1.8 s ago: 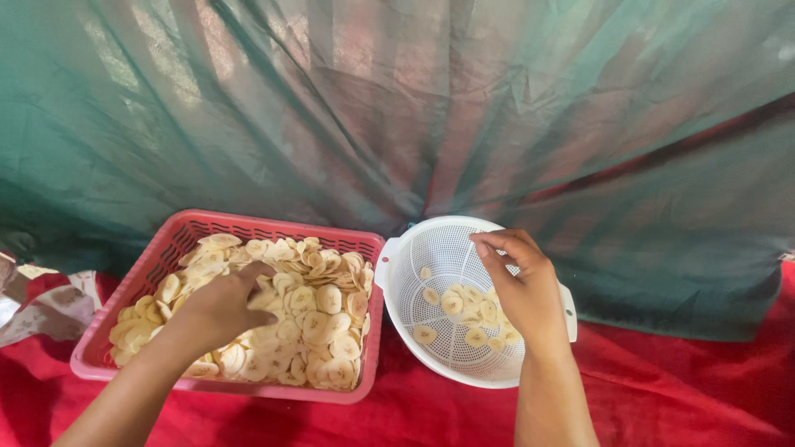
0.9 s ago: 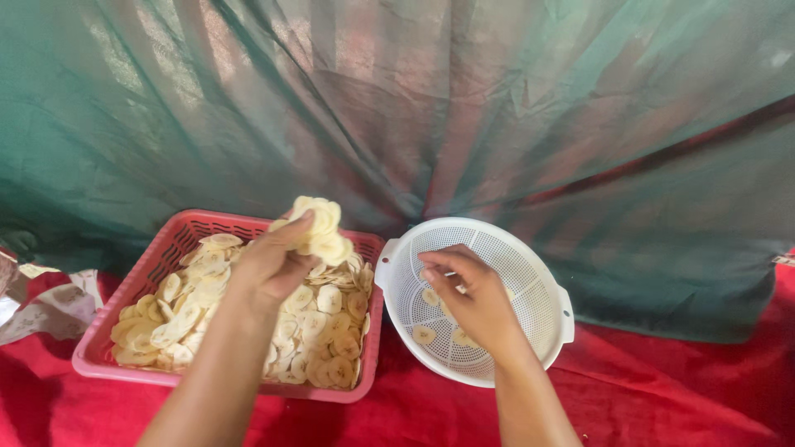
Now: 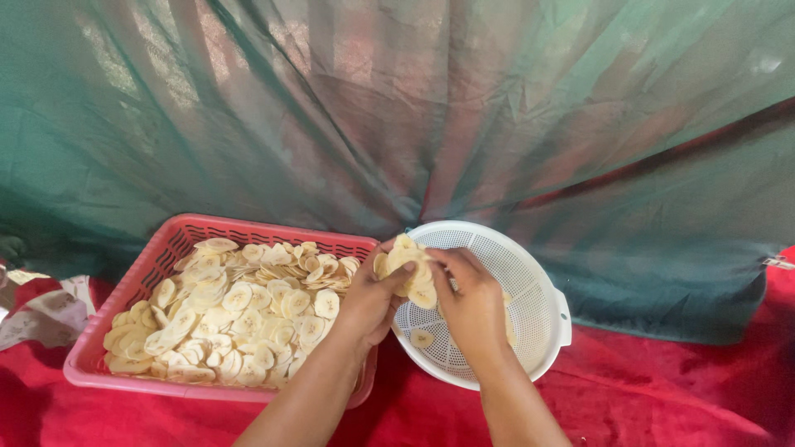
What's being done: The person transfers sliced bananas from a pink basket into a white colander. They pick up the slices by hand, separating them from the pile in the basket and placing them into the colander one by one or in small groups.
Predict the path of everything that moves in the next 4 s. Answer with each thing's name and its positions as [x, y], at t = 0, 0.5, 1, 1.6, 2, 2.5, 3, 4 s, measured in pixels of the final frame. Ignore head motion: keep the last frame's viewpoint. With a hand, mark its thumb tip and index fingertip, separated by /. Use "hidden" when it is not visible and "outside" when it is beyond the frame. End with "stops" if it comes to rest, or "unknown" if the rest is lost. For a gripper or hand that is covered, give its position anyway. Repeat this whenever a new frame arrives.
bunch of banana slices: [410, 269] [409, 267] [408, 273] [409, 279] [410, 285] [416, 293] [423, 297] [408, 288]
left hand: [410, 263]/[407, 241] [405, 265]/[404, 238] [410, 268]/[409, 243] [407, 288]/[416, 249] [412, 289]/[417, 250] [411, 302]/[422, 260] [420, 296]/[424, 277] [401, 268]/[404, 263]
right hand: [433, 269]/[430, 251] [457, 253]/[456, 244] [433, 270]/[428, 254] [424, 289]/[419, 272] [433, 277]/[426, 262] [436, 270]/[437, 253] [452, 260]/[448, 251] [412, 289]/[419, 271]

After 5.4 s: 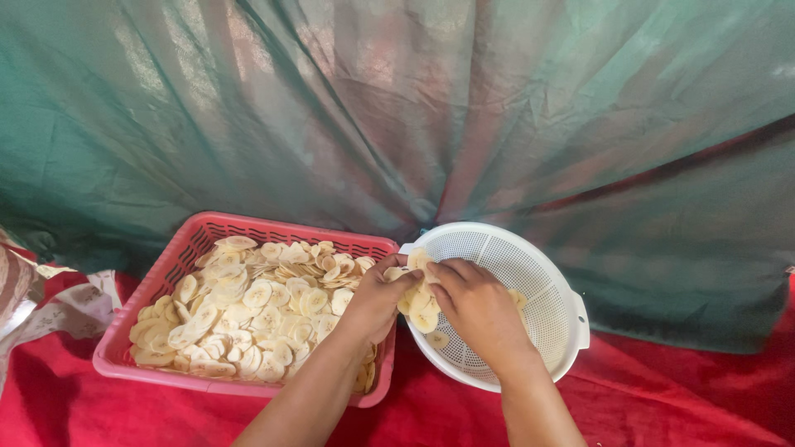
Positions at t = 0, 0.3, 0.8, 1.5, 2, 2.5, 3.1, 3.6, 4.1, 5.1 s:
bunch of banana slices: [419, 289] [419, 292] [420, 282] [416, 278] [424, 289] [421, 284] [429, 305] [428, 306] [418, 278] [419, 280]
left hand: [420, 272]/[420, 263] [421, 275]/[421, 264] [415, 268]/[413, 256] [412, 265]/[412, 254] [423, 277]/[427, 265] [421, 278]/[420, 262] [432, 296]/[436, 279] [433, 295]/[435, 278] [410, 282]/[412, 246] [419, 282]/[415, 242]
right hand: [434, 289]/[432, 269] [437, 287]/[432, 265] [473, 260]/[465, 242] [467, 259]/[461, 242] [439, 274]/[443, 255] [478, 258]/[483, 248] [465, 265]/[460, 248] [446, 284]/[437, 268] [466, 267]/[467, 254] [453, 273]/[453, 253]

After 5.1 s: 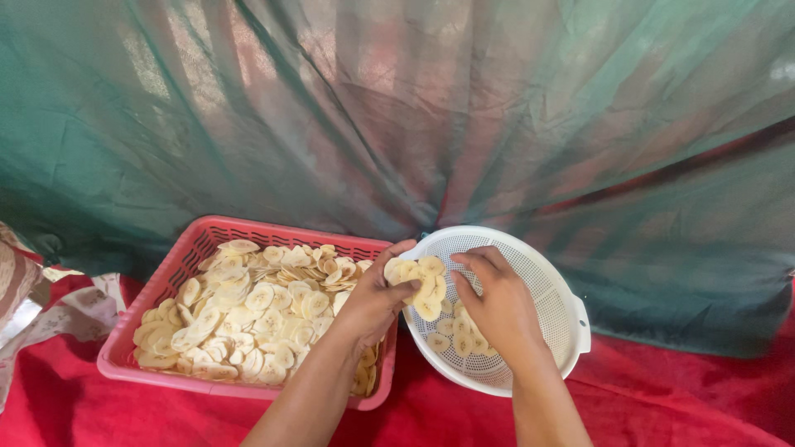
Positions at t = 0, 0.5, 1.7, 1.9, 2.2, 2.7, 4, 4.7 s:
bunch of banana slices: [420, 282] [421, 282] [411, 266] [414, 272] [413, 270] [422, 272] [414, 275] [419, 278]
left hand: [420, 284]/[416, 244] [420, 280]/[420, 245] [407, 261]/[403, 236] [415, 268]/[408, 242] [411, 267]/[404, 243] [427, 286]/[416, 240] [417, 285]/[416, 244] [423, 290]/[426, 250]
right hand: [454, 276]/[454, 255] [466, 272]/[462, 253] [449, 279]/[447, 268] [447, 282]/[443, 268] [457, 275]/[456, 260] [448, 278]/[453, 253] [436, 298]/[430, 278] [475, 267]/[471, 250]

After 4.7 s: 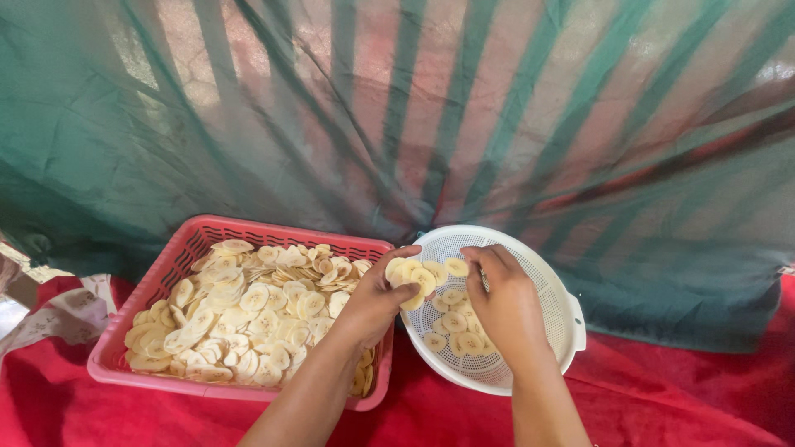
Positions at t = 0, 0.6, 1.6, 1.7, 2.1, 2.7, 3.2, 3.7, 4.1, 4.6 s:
bunch of banana slices: [414, 278] [412, 277] [417, 286] [418, 286] [421, 282] [418, 284] [418, 290] [425, 294] [420, 285] [416, 277]
left hand: [418, 290]/[421, 250] [422, 283]/[426, 258] [416, 271]/[432, 274] [420, 273]/[435, 275] [424, 276]/[434, 277] [418, 267]/[434, 278] [410, 270]/[430, 275] [425, 275]/[442, 280] [412, 280]/[429, 254] [399, 276]/[414, 240]
right hand: [470, 267]/[465, 250] [466, 277]/[463, 260] [451, 288]/[439, 264] [455, 281]/[445, 259] [473, 262]/[472, 250] [477, 270]/[468, 255] [442, 286]/[439, 273] [468, 258]/[476, 238] [469, 257]/[467, 244] [429, 291]/[428, 279]

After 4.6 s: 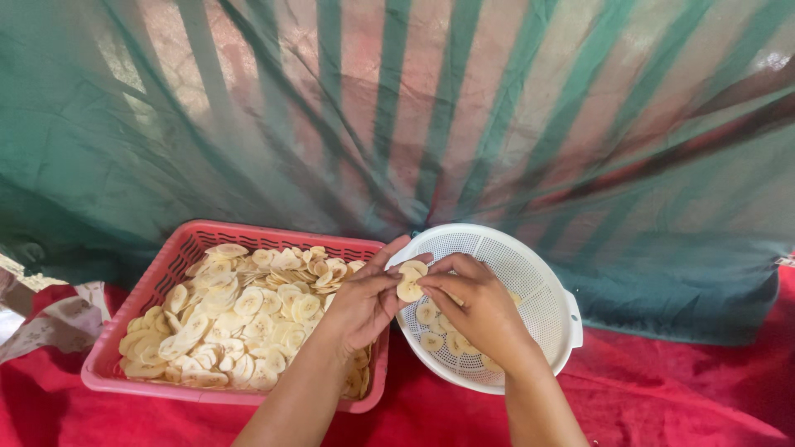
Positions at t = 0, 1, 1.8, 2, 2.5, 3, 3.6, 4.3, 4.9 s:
bunch of banana slices: [411, 279] [413, 273] [426, 293] [429, 295] [423, 293] [433, 293] hidden hidden hidden
small stack of banana slices: hidden hidden hidden hidden hidden hidden [335, 271] [336, 272] [422, 275]
left hand: [394, 278]/[408, 242] [396, 284]/[410, 237] [411, 308]/[414, 234] [418, 309]/[415, 239] [418, 302]/[405, 234] [433, 295]/[418, 212] [324, 292]/[343, 273] [329, 276]/[340, 263] [417, 269]/[430, 255]
right hand: [424, 293]/[423, 281] [428, 290]/[419, 276] [443, 281]/[441, 260] [446, 291]/[434, 273] [478, 264]/[470, 247] [442, 293]/[435, 269] [475, 264]/[473, 240] [471, 263]/[469, 240] [448, 273]/[444, 247]

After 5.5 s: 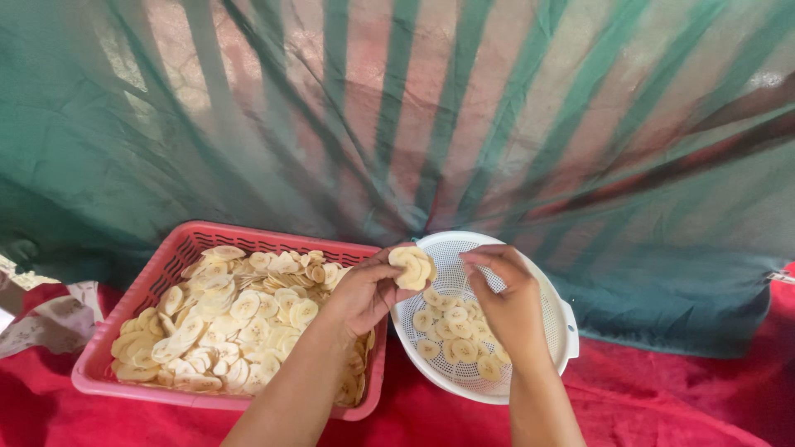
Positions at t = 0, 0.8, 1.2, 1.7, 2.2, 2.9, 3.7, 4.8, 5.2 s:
left hand: [399, 268]/[416, 246] [420, 280]/[430, 253] [421, 283]/[429, 254] [421, 283]/[429, 256] [406, 274]/[414, 244] [398, 260]/[410, 241] stops
right hand: [464, 270]/[461, 254] [440, 282]/[433, 265] [438, 284]/[429, 266] [435, 280]/[432, 260] [427, 301]/[422, 268] [439, 282]/[443, 258] [448, 271]/[449, 278] [475, 264]/[482, 247] [484, 264]/[492, 256]

